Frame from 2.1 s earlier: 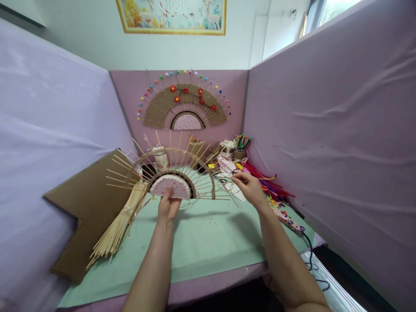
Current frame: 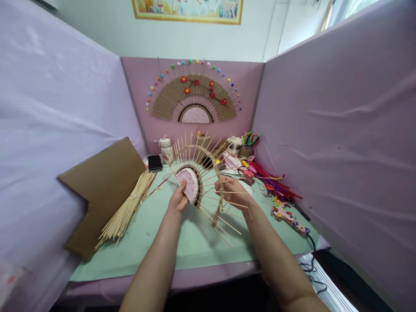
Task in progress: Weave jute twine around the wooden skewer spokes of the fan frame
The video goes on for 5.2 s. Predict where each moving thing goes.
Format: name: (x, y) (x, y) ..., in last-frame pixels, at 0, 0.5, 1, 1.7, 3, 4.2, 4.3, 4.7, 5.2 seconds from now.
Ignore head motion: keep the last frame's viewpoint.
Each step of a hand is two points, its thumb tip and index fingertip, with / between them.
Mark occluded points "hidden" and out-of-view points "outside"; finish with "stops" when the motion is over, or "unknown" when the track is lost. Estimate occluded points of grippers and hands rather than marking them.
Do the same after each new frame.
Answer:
wooden skewer fan frame: (195, 174) (194, 174) (194, 173) (200, 179) (206, 180) (184, 162) (183, 161) (180, 164) (183, 165)
jute twine strand: (221, 181) (221, 191) (219, 196) (222, 194) (225, 194) (231, 194) (232, 195) (228, 196) (224, 201)
right hand: (221, 179)/(221, 183) (222, 193)/(222, 188) (218, 195)/(214, 190) (224, 184)/(223, 185) (223, 190)/(220, 188) (238, 212)/(230, 203) (238, 212)/(230, 201) (234, 214)/(229, 199) (221, 211)/(223, 210)

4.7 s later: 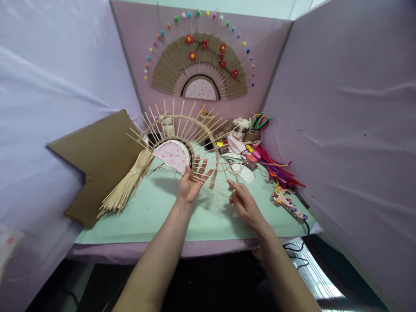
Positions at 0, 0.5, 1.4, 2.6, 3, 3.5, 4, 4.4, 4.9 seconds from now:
wooden skewer fan frame: (180, 142) (183, 143) (193, 144) (193, 145) (190, 144) (181, 142) (185, 146) (191, 148) (189, 151)
jute twine strand: (229, 179) (224, 183) (231, 187) (228, 190) (229, 189) (238, 187) (222, 190) (235, 179) (236, 182)
left hand: (187, 165)/(194, 156) (189, 166)/(195, 156) (196, 166)/(217, 163) (193, 166)/(222, 169) (193, 165)/(219, 167) (190, 165)/(211, 165) (189, 166)/(215, 164) (202, 167)/(222, 171) (201, 168)/(216, 171)
right hand: (233, 196)/(229, 181) (220, 192)/(222, 192) (225, 185)/(227, 194) (221, 191)/(223, 202) (223, 193)/(224, 204) (243, 198)/(242, 198) (216, 195)/(214, 200) (234, 179)/(234, 181) (238, 183)/(239, 184)

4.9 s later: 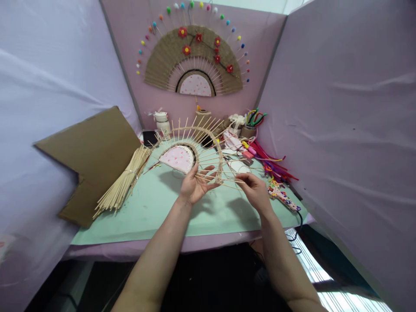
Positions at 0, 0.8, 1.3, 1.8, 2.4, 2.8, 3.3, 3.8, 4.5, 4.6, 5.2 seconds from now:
wooden skewer fan frame: (186, 147) (176, 142) (179, 143) (181, 150) (190, 154) (191, 153) (188, 153) (189, 153) (177, 143) (175, 145) (169, 141)
jute twine strand: (233, 178) (229, 183) (226, 181) (229, 181) (231, 182) (230, 183) (230, 186) (234, 184) (225, 167) stops
floral patterned hot glue gun: (281, 195) (281, 195) (281, 195) (281, 195) (281, 195) (281, 195) (281, 195) (281, 195) (277, 191) (276, 195) (233, 190)
left hand: (198, 165)/(213, 167) (200, 164)/(213, 166) (203, 166)/(214, 170) (220, 178)/(221, 173) (217, 176)/(212, 162) (216, 175)/(216, 166) (216, 174)/(216, 168) (219, 174)/(219, 170) (213, 169)/(211, 165) (212, 169)/(209, 163) (211, 169)/(204, 156)
right hand: (235, 178)/(236, 179) (232, 184)/(235, 179) (224, 181)/(224, 183) (224, 181)/(223, 184) (227, 186)/(234, 174) (230, 185)/(227, 180) (231, 189)/(227, 195) (237, 190)/(234, 196) (273, 197)/(278, 190) (272, 198)/(274, 192) (229, 195)/(222, 196)

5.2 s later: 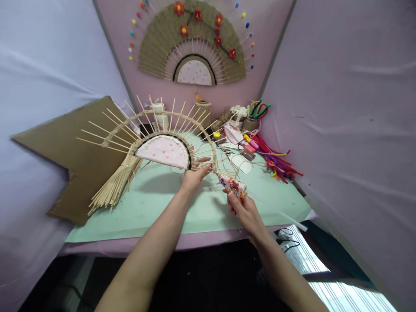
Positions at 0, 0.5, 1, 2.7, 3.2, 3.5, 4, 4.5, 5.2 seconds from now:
jute twine strand: (226, 162) (226, 162) (226, 162) (226, 162) (226, 162) (226, 162) (226, 162) (225, 174) (223, 176)
floral patterned hot glue gun: (234, 187) (233, 187) (233, 187) hidden hidden hidden (270, 182) stops
left hand: (211, 164)/(203, 151) (210, 164)/(206, 156) (210, 164)/(201, 151) (211, 164)/(198, 148) (211, 164)/(205, 154) (210, 163)/(204, 155) (210, 163)/(198, 150) (210, 163)/(201, 151) (212, 165)/(210, 160)

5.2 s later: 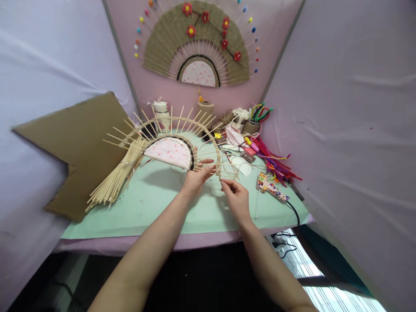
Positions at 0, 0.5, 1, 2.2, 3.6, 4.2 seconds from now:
wooden skewer fan frame: (172, 138) (186, 143) (184, 143) (200, 148) (184, 140) (185, 141)
left hand: (214, 165)/(212, 161) (218, 170)/(218, 166) (217, 170)/(216, 166) (223, 178)/(223, 169) (223, 172)/(219, 167) (221, 172)/(219, 168)
right hand: (222, 183)/(220, 182) (232, 178)/(234, 186) (236, 187)/(231, 182) (224, 176)/(225, 179) (229, 183)/(227, 185) (228, 184)/(223, 185)

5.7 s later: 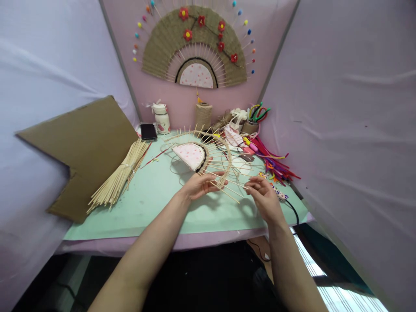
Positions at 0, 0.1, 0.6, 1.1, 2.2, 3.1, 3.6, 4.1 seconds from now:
wooden skewer fan frame: (202, 148) (201, 148) (202, 146) (207, 148) (206, 149) (214, 150) stops
jute twine strand: (240, 184) (244, 182) (244, 176) (236, 174) (249, 173) (244, 170) (250, 172) (255, 170)
left hand: (217, 178)/(215, 160) (216, 177)/(214, 159) (217, 178)/(215, 157) (220, 185)/(221, 161) (213, 184)/(219, 161) (218, 189)/(226, 164) (213, 188)/(222, 163) (212, 187)/(222, 164)
right hand: (248, 185)/(252, 180) (253, 185)/(259, 179) (250, 176)/(252, 176) (227, 171)/(228, 174) (261, 173)/(258, 170) (245, 163)/(245, 166) (257, 164)/(263, 166) (265, 167)/(272, 166)

